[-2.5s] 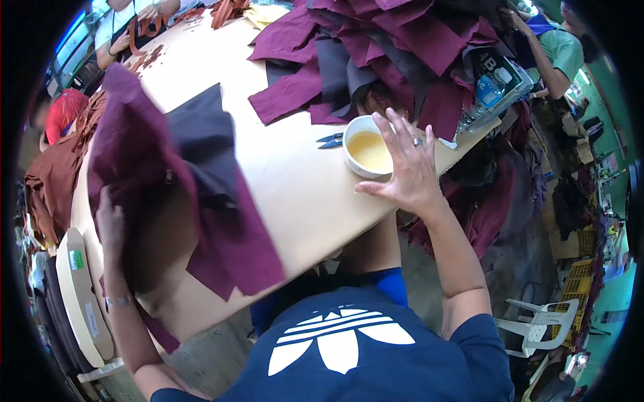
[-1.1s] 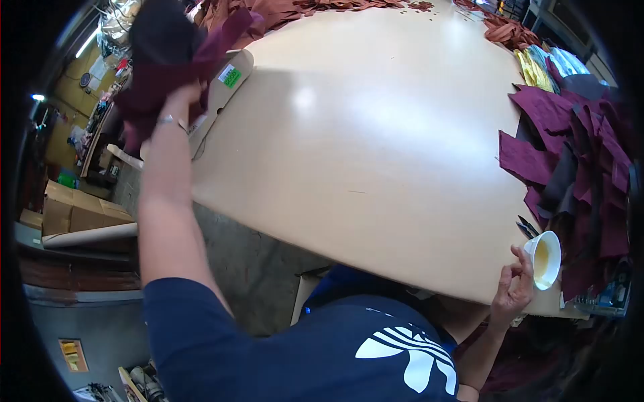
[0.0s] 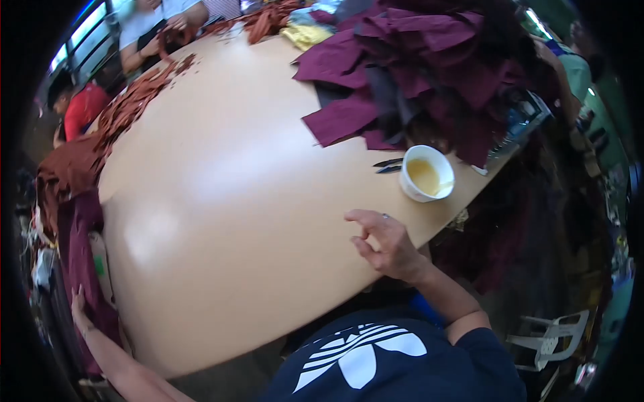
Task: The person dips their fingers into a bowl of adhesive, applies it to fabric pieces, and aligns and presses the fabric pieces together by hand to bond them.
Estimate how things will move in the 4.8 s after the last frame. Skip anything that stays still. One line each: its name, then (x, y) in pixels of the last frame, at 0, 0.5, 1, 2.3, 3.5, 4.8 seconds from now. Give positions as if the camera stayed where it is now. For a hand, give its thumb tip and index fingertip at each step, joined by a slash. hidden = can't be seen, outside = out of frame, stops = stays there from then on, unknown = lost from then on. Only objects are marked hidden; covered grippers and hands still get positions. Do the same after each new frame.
maroon and dark grey fabric piece: (86, 261) (86, 266) (97, 285) stops
maroon and dark grey fabric piece: (347, 116) (347, 116) (347, 116) (257, 138) (214, 231) (206, 230)
left hand: (77, 270)/(69, 268) (87, 249)/(77, 238) (398, 112)/(413, 85) (196, 211)/(210, 191) (151, 234)/(163, 224) (198, 237)/(208, 221)
right hand: (357, 241)/(350, 215) (374, 234)/(374, 209) (474, 191)/(479, 175) (480, 190)/(480, 177) (373, 198)/(376, 174) (327, 190)/(318, 157)

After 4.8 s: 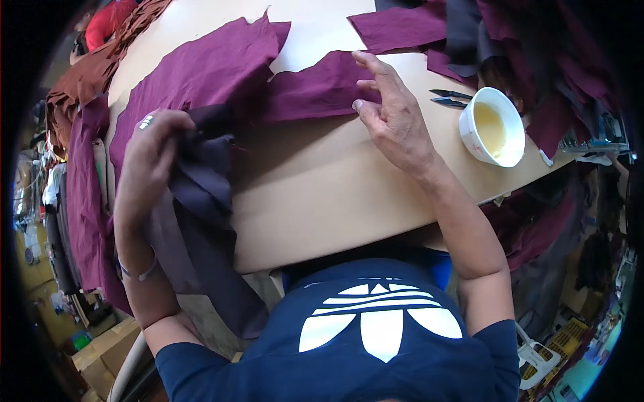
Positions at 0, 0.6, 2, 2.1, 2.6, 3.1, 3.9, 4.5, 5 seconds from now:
maroon and dark grey fabric piece: (206, 131) (199, 127) (294, 132) (302, 126) (301, 134) (297, 136) (297, 144) (289, 140) (276, 137)
white adhesive bowl: (493, 128) (493, 128) (532, 139) stops
left hand: (173, 145)/(186, 125) (246, 108)/(257, 90) (384, 163)/(421, 142) (390, 166)/(427, 147) (391, 169)/(428, 149) (388, 169)/(426, 148) (348, 187)/(382, 167) (332, 196)/(355, 174) (323, 198)/(345, 177)
right hand: (360, 103)/(357, 56) (457, 140)/(469, 93) (531, 164)/(553, 140) (539, 171)/(562, 152) (530, 184)/(529, 163) (483, 161)/(477, 135) (483, 164)/(470, 134) (461, 172)/(455, 143) (449, 177)/(428, 144)

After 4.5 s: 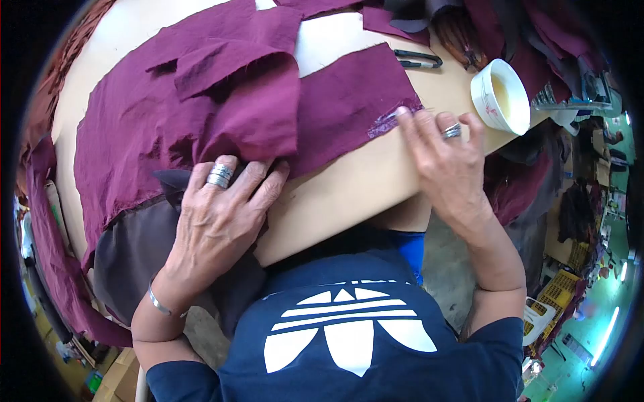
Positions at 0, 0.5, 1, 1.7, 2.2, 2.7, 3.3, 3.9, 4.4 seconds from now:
maroon and dark grey fabric piece: (196, 146) (182, 145) (184, 140) (191, 138) (181, 148) (181, 153) (190, 161) stops
left hand: (256, 200)/(277, 169) (246, 203)/(265, 175) (249, 203)/(258, 183) (257, 189)/(269, 167) (269, 186)/(278, 169) (258, 192)/(267, 174) (245, 205)/(250, 190) (253, 203)/(256, 191) (252, 200)/(254, 190)
right hand: (415, 143)/(404, 109) (401, 151)/(368, 115) (347, 186)/(311, 158) (498, 134)/(511, 109) (420, 166)/(391, 132) (353, 183)/(341, 143) (339, 191)/(316, 152) (307, 199)/(290, 171) (331, 193)/(310, 164)

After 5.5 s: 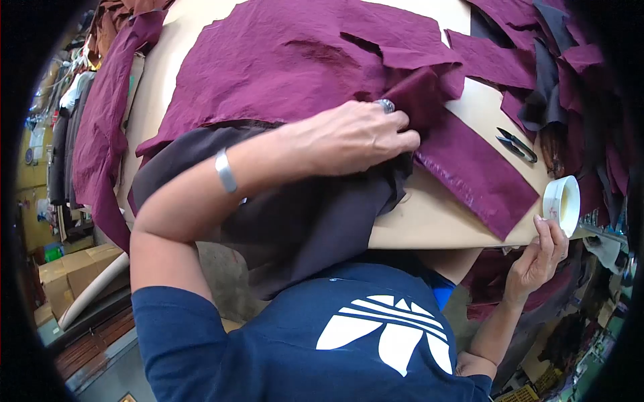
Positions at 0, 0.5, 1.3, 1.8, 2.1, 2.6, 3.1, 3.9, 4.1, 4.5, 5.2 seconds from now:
maroon and dark grey fabric piece: (302, 126) (262, 83) (269, 93) (266, 98) (269, 111) (255, 116) (251, 122) (261, 74) (237, 66) (302, 131) (293, 119)
left hand: (384, 148)/(401, 143) outside (331, 122)/(339, 112) (423, 177)/(446, 158) (365, 137)/(378, 125) (281, 188)/(308, 171) (324, 141)/(335, 123) (229, 60)/(236, 50) outside (370, 218)/(406, 205) (346, 90)/(379, 75)
right hand: (537, 235)/(538, 216) (523, 233)/(521, 211) (458, 169)/(471, 134) (446, 189)/(496, 144) (438, 157)/(467, 122) (433, 143)/(450, 106) (428, 155)/(441, 121) (451, 65)/(434, 16) outside (531, 148)/(545, 129) (501, 185)/(506, 171)

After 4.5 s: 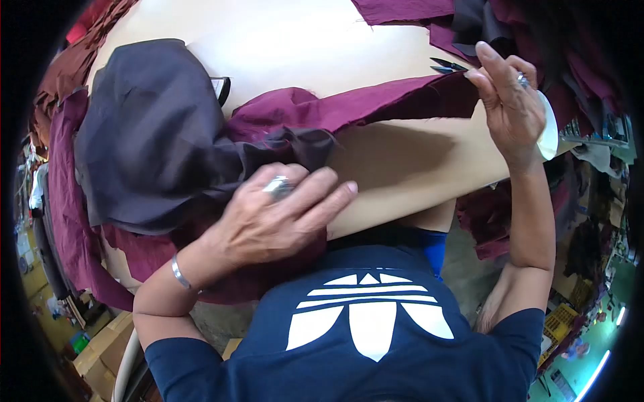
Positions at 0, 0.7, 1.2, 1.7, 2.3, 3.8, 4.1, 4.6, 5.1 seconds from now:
maroon and dark grey fabric piece: (206, 161) (189, 157) (202, 155) (245, 142) (264, 139) (259, 145) (257, 146) (262, 139) (266, 141)
left hand: (317, 211)/(345, 187) (245, 95)/(267, 66) (252, 83)/(293, 48) (319, 145)/(353, 115) (337, 145)/(375, 121) (325, 150)/(351, 127) (328, 151)/(348, 130) (331, 151)/(349, 129) (335, 148)/(351, 126)
right hand: (472, 74)/(479, 46) (443, 129)/(433, 115) (347, 124)/(334, 104) (542, 142)/(550, 119) (540, 155)/(553, 137) (459, 152)/(443, 115) (460, 147)/(453, 118) (530, 150)/(541, 126) (541, 160)/(557, 151)

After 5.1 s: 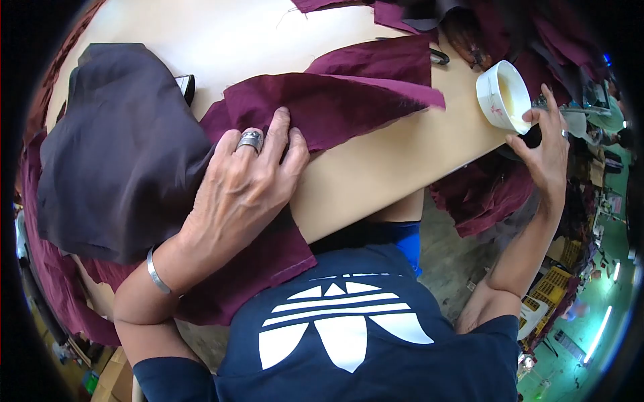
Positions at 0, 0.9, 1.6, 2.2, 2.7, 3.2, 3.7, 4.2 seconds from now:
maroon and dark grey fabric piece: (196, 166) (188, 166) (190, 179) (192, 179) (189, 180) (185, 176) (189, 177) (174, 179)
left hand: (271, 159)/(285, 131) (258, 171)/(283, 139) (253, 205)/(256, 194) (257, 205)/(256, 198) (245, 202)/(250, 192) (233, 205)/(243, 191) (231, 200)/(239, 193) (234, 196)/(241, 188)
right hand: (515, 135)/(532, 124) (397, 145)/(377, 109) (341, 176)/(320, 136) (302, 191)/(292, 163) (307, 186)/(298, 168) (316, 177)/(279, 165) (502, 128)/(515, 102) (517, 159)/(529, 148)

